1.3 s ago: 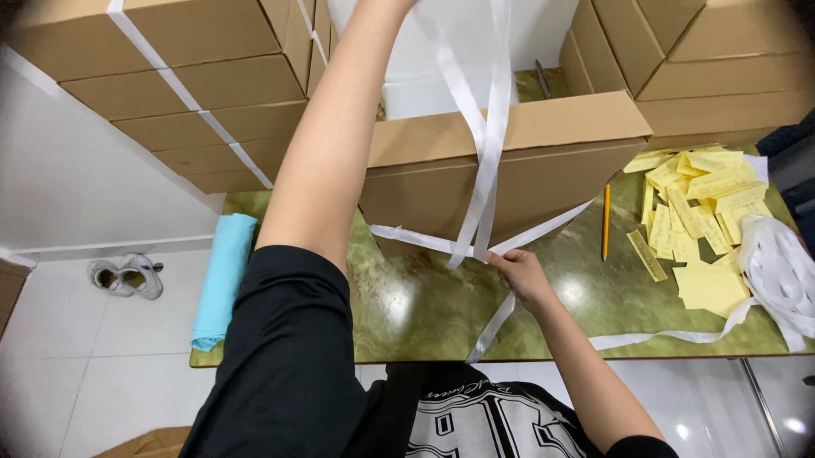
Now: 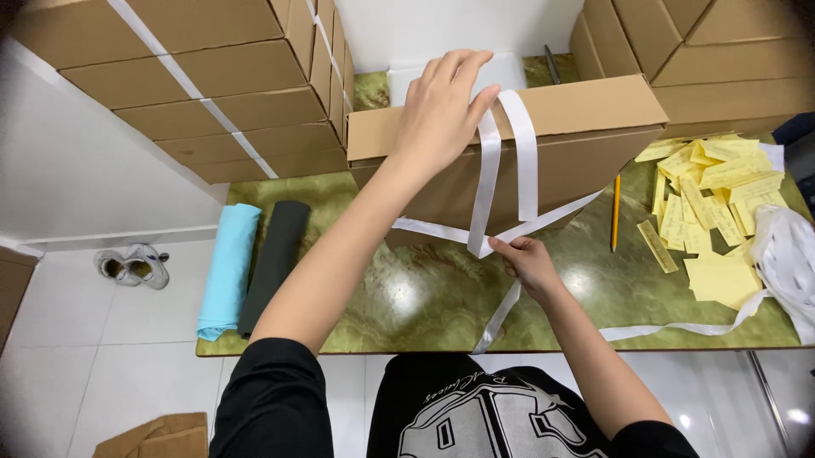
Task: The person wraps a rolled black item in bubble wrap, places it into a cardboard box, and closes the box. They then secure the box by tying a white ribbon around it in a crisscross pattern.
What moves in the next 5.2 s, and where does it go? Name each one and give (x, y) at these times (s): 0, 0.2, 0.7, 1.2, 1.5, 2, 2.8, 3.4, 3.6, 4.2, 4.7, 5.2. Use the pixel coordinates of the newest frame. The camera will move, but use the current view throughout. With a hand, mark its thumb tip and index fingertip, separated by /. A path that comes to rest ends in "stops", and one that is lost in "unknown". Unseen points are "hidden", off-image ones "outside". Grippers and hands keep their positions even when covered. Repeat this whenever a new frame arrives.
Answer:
brown cardboard box: (503, 158) (503, 158) (503, 158) (503, 158) (503, 158) (503, 158) (503, 158) (503, 158) (507, 155) (501, 143) (497, 136) (495, 136)
white satin ribbon: (481, 242) (478, 244) (481, 243) (490, 236) (488, 234) (480, 223) (475, 206) (477, 207) (478, 207) (478, 201) (476, 194) (473, 194)
left hand: (493, 88)/(487, 61) (492, 114)/(494, 80) (494, 213)/(479, 191) (542, 139)/(549, 139) (500, 93)/(497, 114) (486, 80)/(470, 110) (470, 82)/(449, 104) (499, 92)/(465, 107) (513, 162)/(471, 122) (509, 155)/(479, 106) (507, 155)/(480, 79) (483, 120)/(476, 65)
right hand: (490, 240)/(506, 254) (488, 240)/(513, 255) (488, 241)/(496, 252) (491, 242)/(509, 255) (488, 238)/(511, 254) (487, 233)/(476, 243) (472, 222)/(463, 227) (472, 221)/(462, 226) (472, 218)/(463, 225) (473, 209)/(464, 216) (472, 206)/(463, 214) (476, 251)/(468, 250)

